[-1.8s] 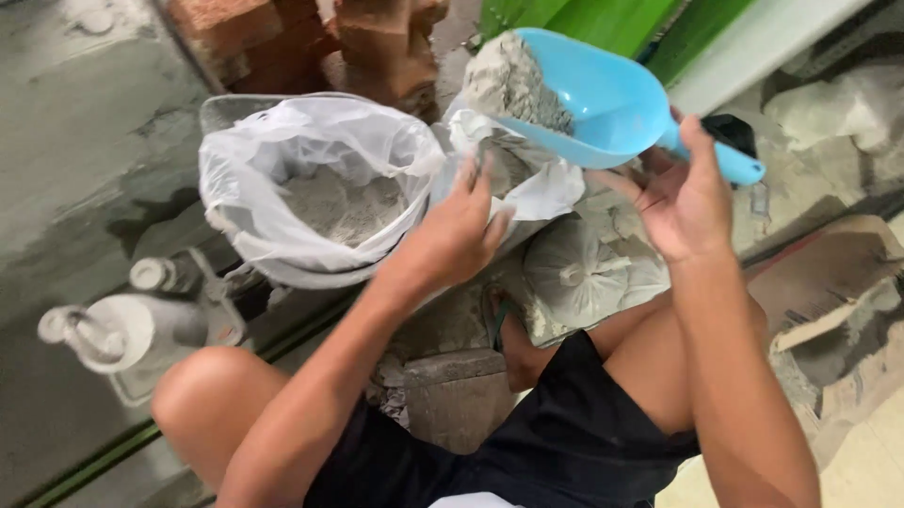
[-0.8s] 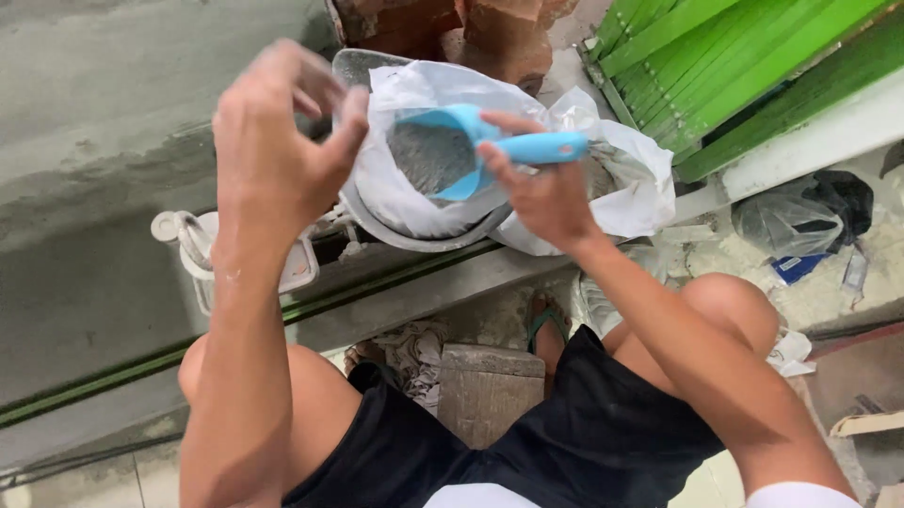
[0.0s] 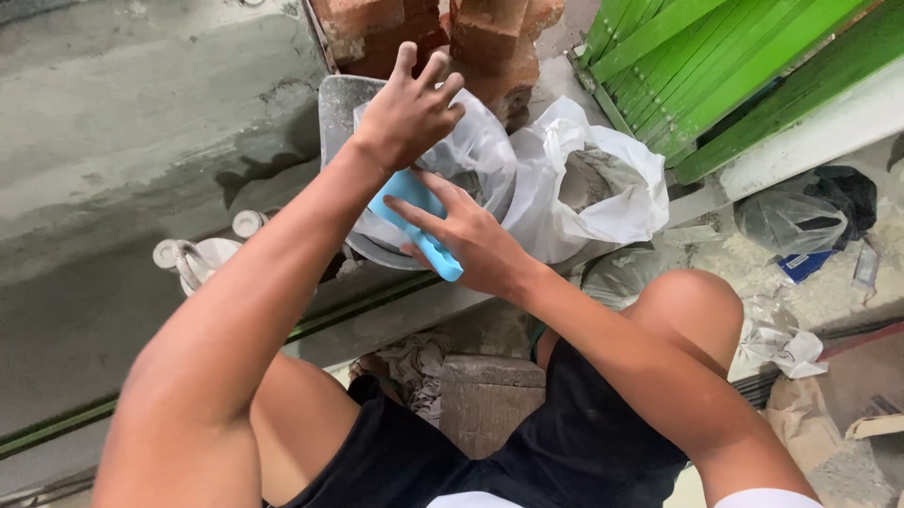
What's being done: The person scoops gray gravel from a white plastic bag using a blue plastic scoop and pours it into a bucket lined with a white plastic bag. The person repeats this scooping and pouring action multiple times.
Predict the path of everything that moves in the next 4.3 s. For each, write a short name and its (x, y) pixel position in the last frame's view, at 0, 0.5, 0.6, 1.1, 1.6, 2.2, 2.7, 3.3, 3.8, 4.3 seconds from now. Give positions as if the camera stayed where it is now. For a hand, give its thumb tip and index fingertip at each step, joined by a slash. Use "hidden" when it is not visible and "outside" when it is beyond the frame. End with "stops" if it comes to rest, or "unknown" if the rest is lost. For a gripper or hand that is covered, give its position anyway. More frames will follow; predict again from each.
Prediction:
blue plastic scoop: (407, 205) (414, 193) (416, 191) (444, 147) (416, 187) (438, 162) (485, 138) (708, 145) (602, 169) (594, 168)
large translucent white plastic bag: (452, 158) (446, 148) (448, 148) (418, 155) (408, 156) (414, 149) (408, 167) (402, 134) stops
small white plastic bag: (590, 183) (590, 183) (590, 183) (590, 183) (590, 183) (590, 183) (590, 183) (590, 183) (581, 166) (584, 154)
left hand: (440, 114)/(447, 106) (423, 94)/(461, 59) (422, 77)/(446, 52) (433, 101)/(358, 3) (290, 142)/(320, 157) (405, 270)/(353, 208) (303, 129)/(295, 181) (583, 237)/(542, 166) (579, 205)/(566, 191) (563, 205)/(559, 197)
right hand: (405, 244)/(387, 201) (418, 240)/(395, 205) (421, 240)/(398, 204) (450, 194)/(421, 166) (445, 219)/(406, 199) (453, 200)/(424, 187) (558, 132)/(539, 104) (789, 158)/(777, 131) (589, 177)/(594, 149) (587, 179)/(594, 164)

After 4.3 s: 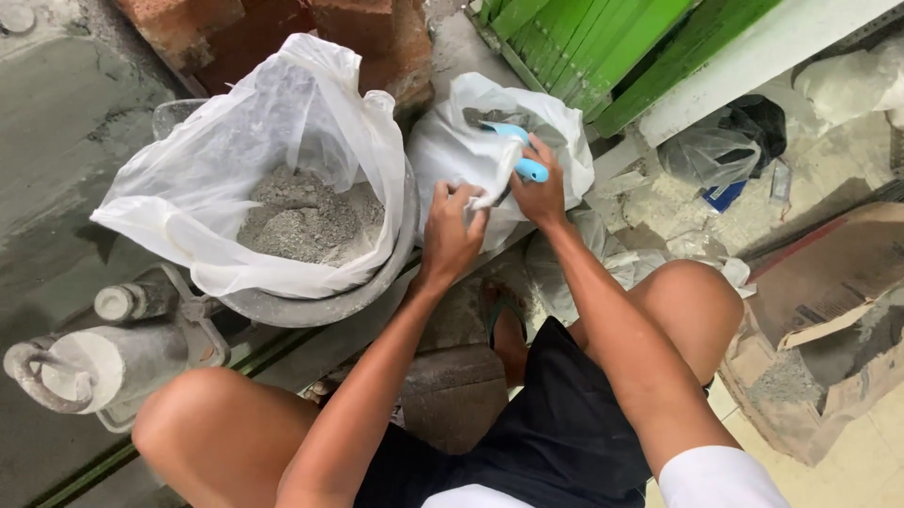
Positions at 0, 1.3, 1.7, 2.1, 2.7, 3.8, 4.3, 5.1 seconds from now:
blue plastic scoop: (514, 148) (487, 154) (515, 154) (536, 165) (615, 134) (330, 210) (270, 249) (404, 129)
large translucent white plastic bag: (271, 181) (271, 181) (271, 181) (271, 181) (271, 181) (285, 187) (263, 183) (279, 211)
small white plastic bag: (494, 152) (492, 137) (493, 161) (495, 153) (508, 200) (475, 204) stops
left hand: (485, 206)/(480, 197) (452, 180)/(431, 141) (456, 177)/(417, 141) (466, 172)/(423, 128) (494, 196)/(443, 131) (146, 268)/(165, 282) (91, 275)/(104, 288) (136, 287)/(111, 276)
right hand: (509, 162)/(513, 144) (507, 148)/(507, 136) (551, 151)/(547, 141) (581, 169)/(576, 151) (704, 157)/(681, 131) (362, 203)/(364, 160) (305, 291)/(263, 267) (524, 156)/(517, 69)

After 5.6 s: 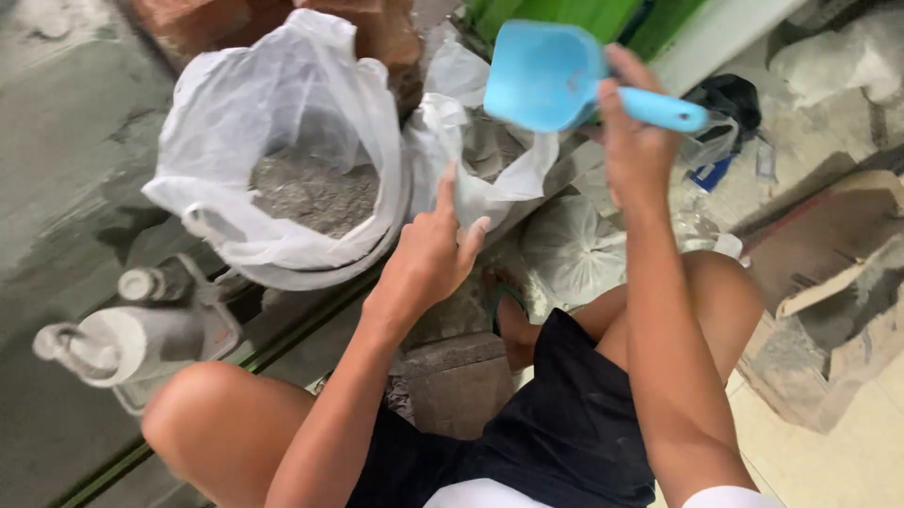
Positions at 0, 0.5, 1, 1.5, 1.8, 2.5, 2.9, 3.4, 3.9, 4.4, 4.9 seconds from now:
blue plastic scoop: (562, 82) (519, 128) (520, 140) (491, 131) (491, 126) (483, 147) (503, 155) (497, 172) (498, 175) (484, 141) (507, 165)
small white plastic bag: (480, 155) (487, 128) (486, 125) (477, 121) (478, 116) (479, 123) (489, 143) (492, 149) (492, 157) (467, 154) (517, 147)
left hand: (484, 224)/(456, 160) (478, 163)/(467, 156) (451, 157)/(450, 165) (442, 149)/(438, 134) (442, 141)/(438, 119) (446, 165)/(439, 141) (469, 182)/(471, 182) (457, 165)/(458, 136) (530, 199)/(517, 179) (511, 189)/(522, 190) (503, 109)/(507, 80)
right hand: (606, 86)/(615, 52) (506, 147)/(504, 121) (524, 144)/(524, 132) (501, 130)/(500, 119) (513, 128)/(512, 119) (514, 145)/(516, 136) (543, 160)/(543, 157) (525, 184)/(528, 178) (525, 188)/(530, 188) (533, 181)/(534, 178) (519, 166)/(516, 160)

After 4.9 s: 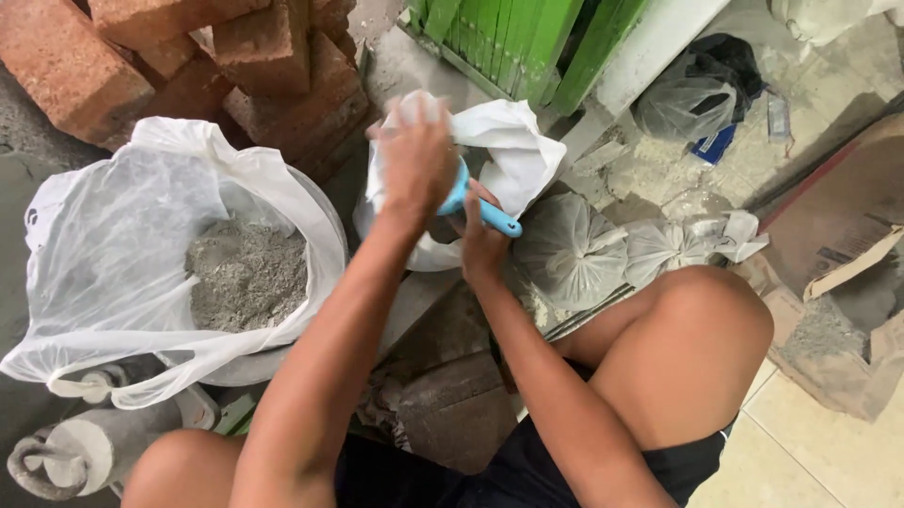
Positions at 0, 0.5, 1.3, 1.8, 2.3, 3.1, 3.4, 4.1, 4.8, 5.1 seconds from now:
blue plastic scoop: (460, 192) (481, 181) (415, 170) (229, 252) (167, 280) (243, 162) (444, 86) (449, 175) (446, 177) (437, 181)
small white plastic bag: (466, 172) (451, 189) (360, 272) (360, 272) (360, 272) (360, 272) (360, 272) (438, 181) (422, 183) (419, 190)
left hand: (441, 136)/(442, 100) (374, 147)/(373, 139) (94, 248)/outside (20, 321)/(41, 307) outside/(1, 302) outside (367, 279)/(335, 220) (432, 266)/(427, 248) (429, 266)/(416, 255) (423, 262)/(397, 234)
right hand: (472, 193)/(471, 183) (527, 193)/(526, 182) (526, 184)/(504, 154) (278, 231)/(271, 190) (178, 316)/(128, 263) (306, 166)/(321, 83) (519, 102)/(528, 43) (447, 200)/(434, 175) (450, 180)/(450, 157) (445, 177)/(448, 156)

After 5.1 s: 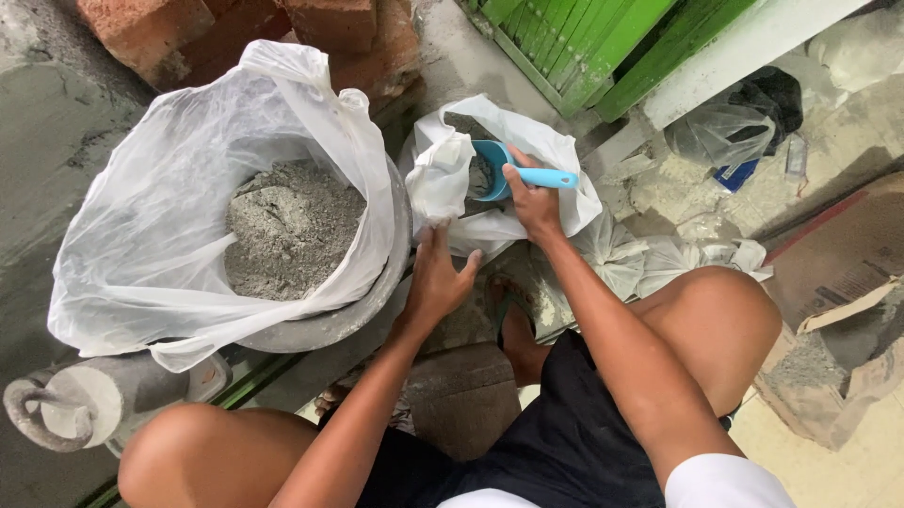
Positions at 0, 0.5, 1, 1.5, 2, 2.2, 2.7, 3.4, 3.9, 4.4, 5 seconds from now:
blue plastic scoop: (494, 169) (513, 182) (572, 176) (619, 132) (399, 201) (343, 200) (312, 215) (293, 274) (285, 281) (294, 272) (545, 109)
large translucent white plastic bag: (233, 209) (233, 209) (233, 209) (233, 209) (233, 209) (237, 226) (234, 264) (302, 203) (273, 281) (248, 270) (286, 235)
small white plastic bag: (494, 176) (496, 182) (484, 197) (502, 231) stops
left hand: (478, 249)/(452, 217) (495, 233)/(449, 205) (511, 238)/(463, 188) (512, 261)/(423, 181) (16, 358)/outside (129, 324)/(135, 351) (120, 334)/(171, 361) (286, 103)/(317, 42) (314, 154)/(227, 45) (115, 293)/(107, 237) (481, 373)/(466, 301)
right hand: (505, 167)/(509, 146) (547, 185)/(555, 171) (617, 195)/(622, 174) (732, 152)/(683, 136) (486, 216)/(467, 121) (389, 191)/(384, 116) (343, 213)/(339, 158) (320, 303)/(264, 291) (319, 302)/(259, 318) (338, 305)/(295, 270) (685, 141)/(658, 77)

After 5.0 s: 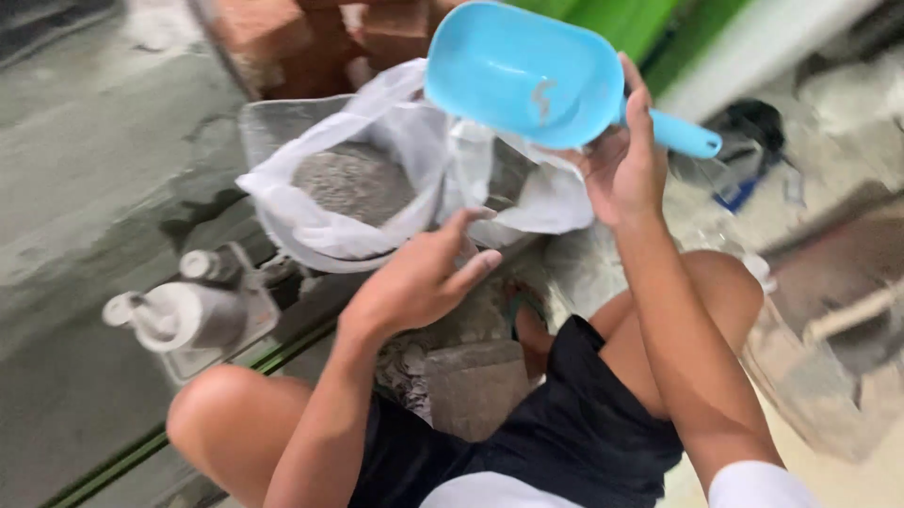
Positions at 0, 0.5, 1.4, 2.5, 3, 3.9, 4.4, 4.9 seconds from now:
blue plastic scoop: (545, 82) (549, 177) (507, 180) (537, 202) (572, 191) (504, 175) (392, 158) (369, 155)
small white plastic bag: (516, 181) (507, 163) (519, 147) (512, 166) (499, 173) (469, 227) stops
left hand: (493, 255)/(483, 216) (493, 213)/(444, 195) (486, 176)/(481, 175) (479, 171)/(458, 160) (495, 182)/(474, 163) (302, 180)/(288, 133) (251, 204)/(255, 240) (281, 63)/(295, 56)
right hand: (643, 93)/(627, 61) (550, 190)/(553, 160) (510, 180)/(512, 162) (564, 210)/(570, 199) (610, 206)/(615, 192) (576, 165)/(547, 156) (416, 139)/(412, 108) (384, 190)/(354, 159)

